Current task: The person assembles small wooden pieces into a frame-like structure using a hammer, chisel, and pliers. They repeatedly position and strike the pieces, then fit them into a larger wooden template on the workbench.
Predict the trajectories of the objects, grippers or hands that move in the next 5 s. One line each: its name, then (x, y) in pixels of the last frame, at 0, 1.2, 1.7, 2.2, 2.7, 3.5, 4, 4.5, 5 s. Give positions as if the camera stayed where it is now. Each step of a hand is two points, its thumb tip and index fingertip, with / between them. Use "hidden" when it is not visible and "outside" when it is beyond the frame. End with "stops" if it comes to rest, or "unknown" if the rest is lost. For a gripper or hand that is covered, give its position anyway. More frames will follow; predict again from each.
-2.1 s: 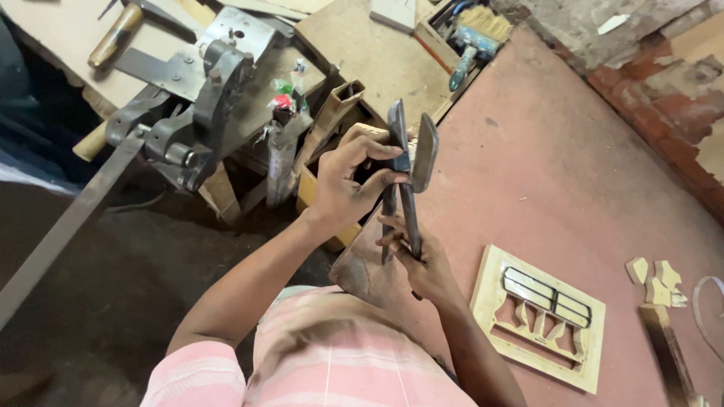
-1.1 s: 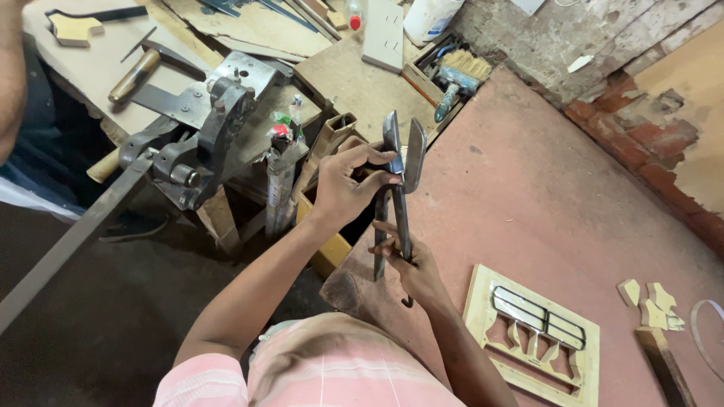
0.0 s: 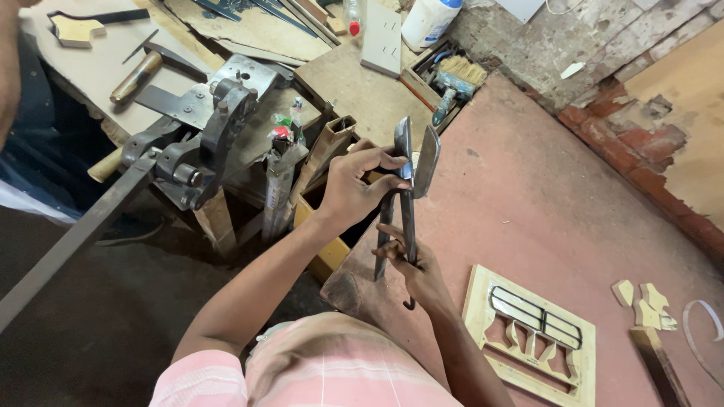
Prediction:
metal tin snips: (405, 197) (411, 196) (427, 209) (428, 212) (429, 215) (431, 237) (422, 238) (373, 207) (330, 273)
bent dark steel strip: (405, 171) (414, 174) (427, 190) (426, 195) (425, 200) (422, 232) (412, 233) (363, 202) (305, 271)
small yellow wooden strip: hidden (384, 177) (393, 153) (383, 155) (377, 160) (370, 202) (358, 202) (317, 175) (253, 249)
left hand: (402, 183)/(401, 160) (410, 188)/(411, 164) (422, 201)/(428, 178) (421, 205)/(426, 186) (421, 206)/(425, 187) (421, 242)/(424, 222) (405, 236)/(409, 221) (362, 213)/(358, 197) (304, 280)/(287, 266)
right hand: (389, 259)/(380, 227) (392, 248)/(390, 226) (374, 284)/(388, 236) (378, 284)/(388, 256) (381, 278)/(387, 262) (402, 293)/(404, 258) (382, 300)/(386, 272) (347, 285)/(352, 261) (314, 354)/(315, 330)

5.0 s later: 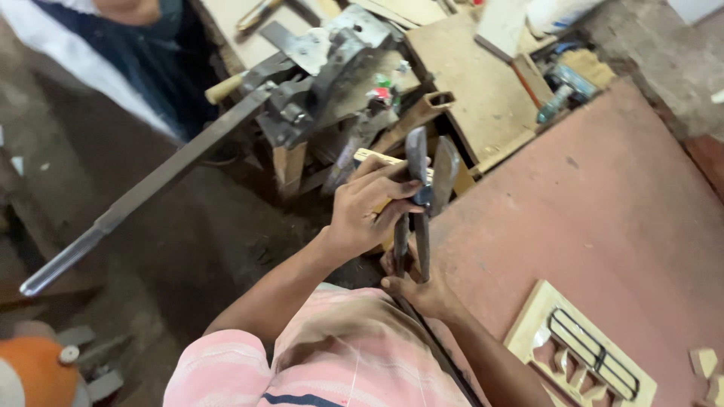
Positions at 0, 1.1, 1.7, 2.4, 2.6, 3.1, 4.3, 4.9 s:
metal tin snips: (421, 213) (385, 161) (387, 157) (420, 183) (457, 190) (509, 202) stops
bent dark steel strip: (423, 196) (387, 131) (389, 133) (383, 169) (363, 202) (357, 227) (492, 344) outside
small yellow wooden strip: (379, 159) hidden hidden (396, 163) (373, 198) (370, 224) hidden hidden
left hand: (416, 205)/(410, 185) (390, 142)/(383, 125) (391, 142)/(380, 126) (388, 179)/(384, 160) (368, 208)/(363, 195) (365, 234)/(358, 222) (476, 378)/(497, 346) outside
right hand: (385, 283)/(393, 262) (340, 250)/(351, 225) (336, 238)/(358, 239) (368, 260)/(386, 258) (405, 263)/(414, 264) (473, 247)/(483, 247) (489, 347)/(496, 336) outside

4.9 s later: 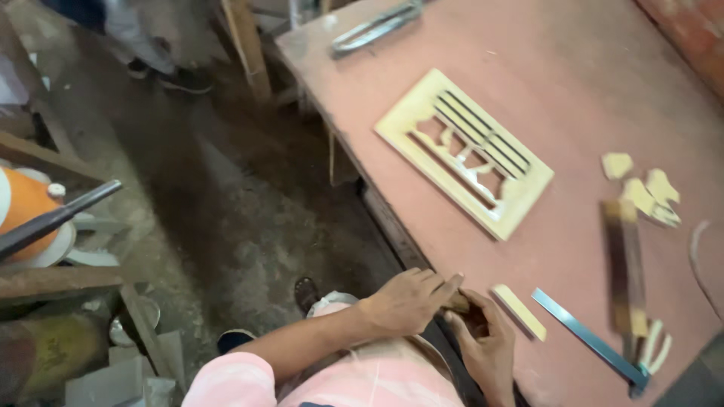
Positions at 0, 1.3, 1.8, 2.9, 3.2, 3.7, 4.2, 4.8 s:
bent dark steel strip: (455, 305) (488, 327) (486, 334) (500, 308) (506, 318) (535, 336) (537, 349) (534, 347)
small yellow wooden strip: hidden (494, 328) (491, 331) (494, 300) (501, 311) (532, 343) (534, 354) (532, 353)
left hand: (437, 307)/(457, 276) (480, 323)/(494, 321) (476, 328)/(489, 321) (524, 315)/(532, 287) (528, 320)/(541, 295) (517, 344)/(526, 322) (517, 347)/(532, 329) (514, 335)/(534, 328)
right hand: (455, 315)/(465, 293) (491, 338)/(506, 329) (489, 342)/(507, 332) (527, 301)/(512, 265) (527, 311)/(519, 283) (541, 363)/(555, 345) (536, 379)/(555, 361) (537, 377)/(547, 362)

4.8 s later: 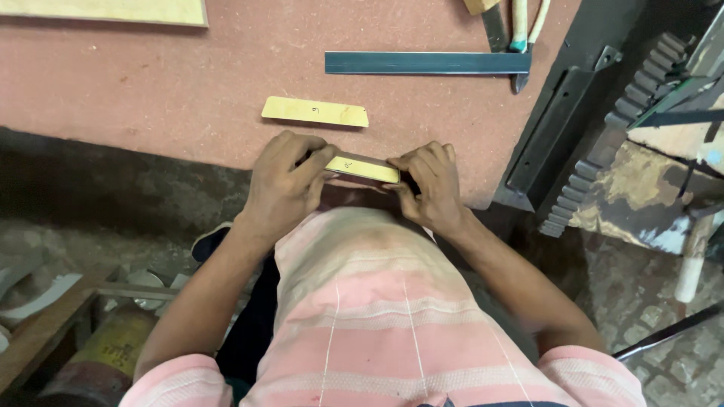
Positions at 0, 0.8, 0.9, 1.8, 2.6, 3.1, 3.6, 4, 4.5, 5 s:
bent dark steel strip: (362, 159) (367, 166) (368, 168) (323, 159) (273, 185) (252, 158) (185, 83) (141, 114) (125, 92) (21, 68)
small yellow wooden strip: (362, 170) (362, 182) (362, 184) (310, 181) (268, 215) (227, 177) (157, 107) (95, 146) (77, 146) (10, 97)
wooden template board with cutouts: (102, 11) (102, 11) (102, 11) (102, 11) (102, 11) outside outside stops
left hand: (324, 169)/(333, 149) (349, 184)/(346, 145) (351, 186)/(345, 147) (344, 179)/(333, 140) (291, 202)/(265, 160) (34, 57)/outside (103, 37)/outside (110, 152)/(122, 117) (124, 132)/(135, 116) (33, 64)/(21, 46)
right hand: (393, 182)/(393, 161) (398, 185)/(408, 165) (403, 184)/(410, 166) (371, 208)/(375, 174) (308, 252)/(255, 186) (264, 160)/(257, 136) (197, 94)/(195, 72) (175, 151)/(176, 118) (142, 152)/(141, 109) (91, 112)/(86, 53)

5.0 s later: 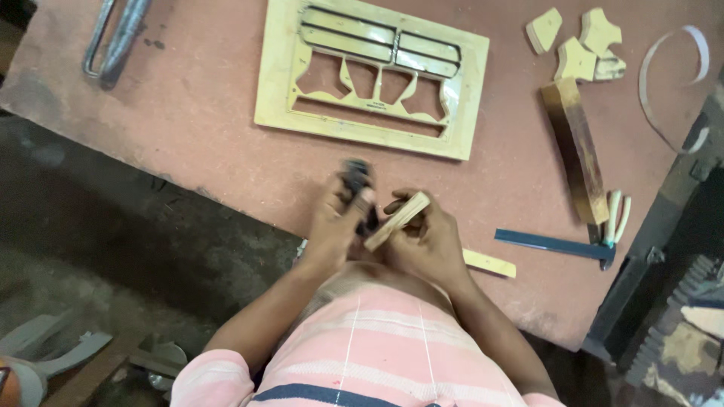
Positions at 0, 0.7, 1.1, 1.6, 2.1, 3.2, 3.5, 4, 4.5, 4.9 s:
bent dark steel strip: (361, 194) (381, 224) (449, 208) (409, 224) (392, 173) (317, 122) stops
small yellow wooden strip: (490, 263) (490, 263) (490, 263) (490, 263) (490, 263) (490, 263) (490, 263) (490, 263) (475, 252) (490, 251)
left hand: (373, 195)/(364, 183) (357, 238)/(367, 209) (375, 215)/(381, 188) (362, 234)/(370, 228) (366, 218)/(369, 211) (274, 127)/(281, 99) (290, 138)/(275, 111) (295, 145)/(278, 114) stops
right hand: (395, 227)/(402, 195) (412, 236)/(411, 213) (462, 229)/(476, 212) (441, 230)/(442, 207) (380, 194)/(382, 174) (353, 138)/(350, 112) (356, 139)/(356, 113) (400, 154)/(410, 127) (473, 253)/(482, 237) (468, 273)/(478, 250)

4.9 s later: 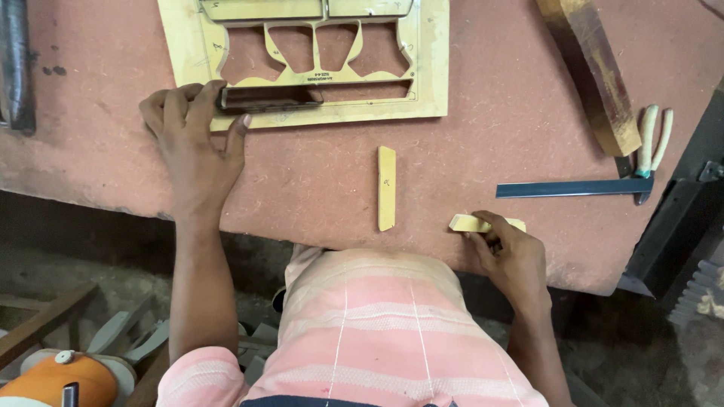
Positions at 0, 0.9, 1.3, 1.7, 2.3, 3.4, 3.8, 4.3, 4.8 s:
bent dark steel strip: (271, 98) (269, 100) (266, 96) (277, 102) (284, 92) (282, 94) (286, 90) (285, 89) (271, 94)
small yellow wooden strip: (484, 225) (457, 229) (454, 261) stops
long dark wooden block: (590, 70) (590, 70) (590, 70) (570, 68) (365, 149) (404, 160) (393, 162) (358, 157) (350, 151)
left hand: (245, 124)/(221, 90) (244, 121)/(218, 88) (247, 115)/(219, 76) (226, 105)/(232, 95) (224, 114)/(233, 105) (229, 98)/(236, 76) (225, 102)/(239, 77) (228, 100)/(239, 73) (243, 104)/(222, 68)
right hand: (468, 237)/(477, 211) (466, 233)/(475, 214) (474, 230)/(490, 209) (577, 109)/(608, 97) (390, 198)/(415, 139) (420, 206)/(451, 152) (412, 201)/(439, 146) (389, 198)/(410, 142) (384, 196)/(402, 139)

